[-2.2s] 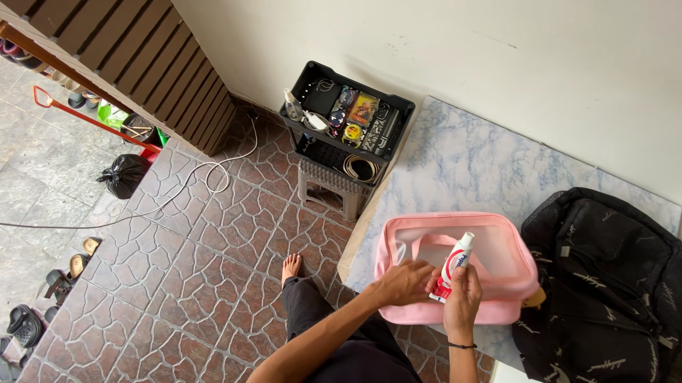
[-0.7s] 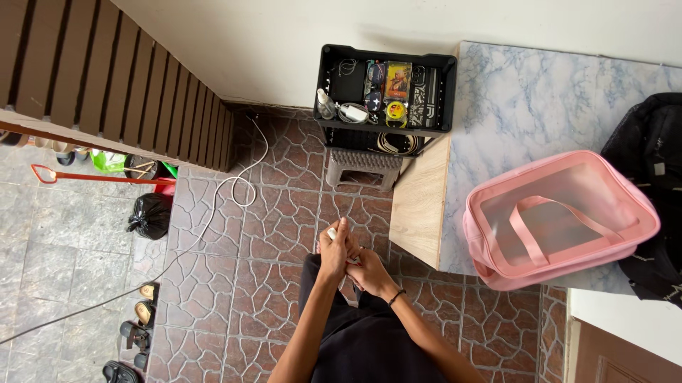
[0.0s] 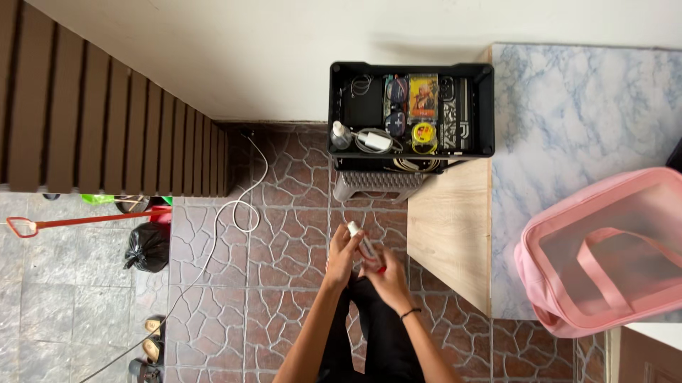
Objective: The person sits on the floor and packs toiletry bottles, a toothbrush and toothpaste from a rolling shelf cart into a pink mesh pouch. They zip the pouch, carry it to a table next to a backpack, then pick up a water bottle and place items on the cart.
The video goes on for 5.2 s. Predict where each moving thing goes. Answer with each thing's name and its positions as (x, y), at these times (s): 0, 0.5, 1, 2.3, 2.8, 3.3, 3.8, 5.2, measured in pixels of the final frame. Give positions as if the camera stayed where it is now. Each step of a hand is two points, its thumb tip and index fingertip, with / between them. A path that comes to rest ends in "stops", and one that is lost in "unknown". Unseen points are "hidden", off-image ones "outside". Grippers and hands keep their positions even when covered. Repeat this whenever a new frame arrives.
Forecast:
red and white toothpaste tube: (367, 248) (393, 201) (393, 182) (360, 181) (359, 176) (358, 179) (352, 178) (352, 178)
green toothbrush with head cap: hidden hidden (397, 143) (397, 143) (397, 143) (397, 143) hidden (372, 155)
left hand: (361, 233)/(358, 229) (357, 195)/(351, 178) (354, 173)/(351, 165) (353, 174)/(351, 166) (349, 176)/(349, 164) stops
right hand: (362, 264)/(371, 247) (389, 214)/(398, 203) (401, 173)/(411, 160) (371, 151)/(366, 145) (372, 145)/(367, 141) (368, 147)/(364, 142) (374, 140)/(374, 136) (370, 146)/(369, 140)

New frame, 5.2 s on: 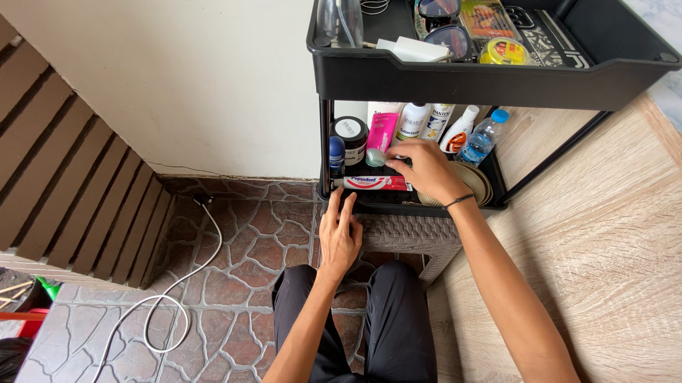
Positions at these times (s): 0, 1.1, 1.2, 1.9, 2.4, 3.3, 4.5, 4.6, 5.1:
red and white toothpaste tube: (373, 183) (373, 183) (373, 183) (369, 164) (366, 170) (374, 185) stops
green toothbrush with head cap: (399, 159) (358, 186) (358, 185) (371, 192) stops
small water bottle with blue cap: (483, 138) (483, 138) (483, 138) (483, 138) (483, 138) (483, 138) (464, 132) (461, 133) (452, 137)
right hand: (389, 163)/(388, 155) (359, 192)/(356, 186) (359, 193)/(358, 187) (355, 183)/(355, 169) (356, 196)/(356, 168) (434, 141)/(434, 135) (464, 111)/(481, 101) (461, 111)/(478, 103) (445, 125)/(462, 105)

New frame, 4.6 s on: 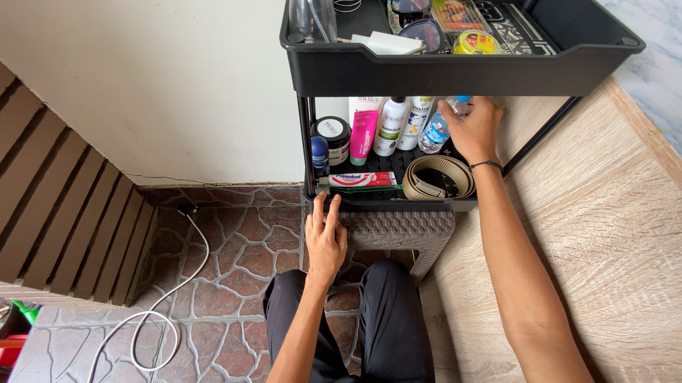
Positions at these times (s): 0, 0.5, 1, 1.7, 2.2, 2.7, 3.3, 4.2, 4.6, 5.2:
small water bottle with blue cap: (442, 126) (434, 131) (435, 130) (433, 134) (448, 159) (372, 211) (349, 206) (346, 208) (343, 209) (348, 216)
clear spray bottle with white nozzle: (313, 19) (313, 19) (313, 19) (313, 19) (313, 19) (313, 19) (313, 19) (537, 26) (460, 154) (456, 132)
left hand: (334, 225)/(335, 195) (333, 225)/(335, 195) (333, 225)/(334, 196) (334, 227)/(333, 199) (336, 226)/(335, 197) (383, 247)/(363, 204) (363, 230)/(342, 200) (357, 234)/(345, 213) (355, 236)/(345, 218) (359, 240)/(346, 224)
right hand: (441, 105)/(456, 96) (426, 119)/(441, 99) (432, 125)/(448, 91) (424, 133)/(446, 104) (449, 161)/(496, 131) (373, 211)/(389, 162) (316, 2)/outside (555, 37)/outside (461, 160)/(476, 137) (455, 134)/(464, 118)

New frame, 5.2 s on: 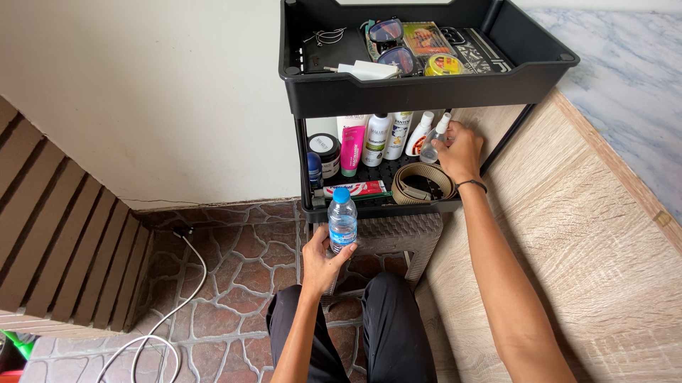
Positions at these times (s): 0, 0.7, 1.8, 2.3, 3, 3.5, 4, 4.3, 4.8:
small water bottle with blue cap: (342, 222) (342, 223) (344, 221) (343, 215) (524, 58) outside outside outside outside
left hand: (354, 245)/(341, 231) (354, 245)/(341, 230) (354, 239)/(338, 223) (353, 236)/(337, 234) (529, 100)/(459, 65) outside (341, 6)/outside outside (314, 12)/(323, 10)
right hand: (434, 142)/(441, 128) (434, 148)/(442, 136) (395, 173)/(397, 166) (415, 183)/(416, 177) (559, 46)/(520, 34) outside outside outside outside

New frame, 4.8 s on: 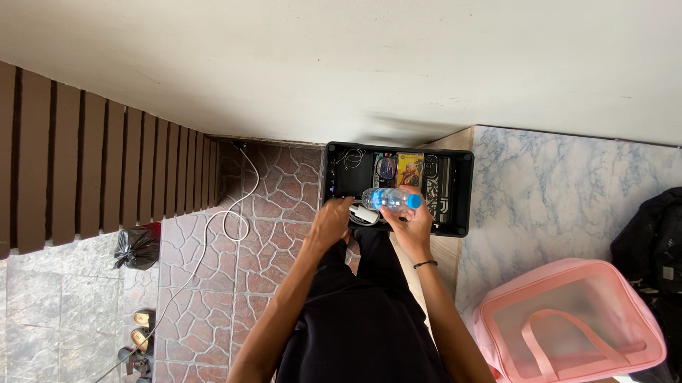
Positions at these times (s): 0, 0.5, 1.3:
small water bottle with blue cap: (391, 200) (354, 195) (329, 212)
left hand: (345, 206)/(351, 198) (329, 206)/(330, 198) (333, 226)/(337, 194)
right hand: (382, 208)/(399, 185) (346, 207)/(358, 181) (376, 215)/(383, 198)

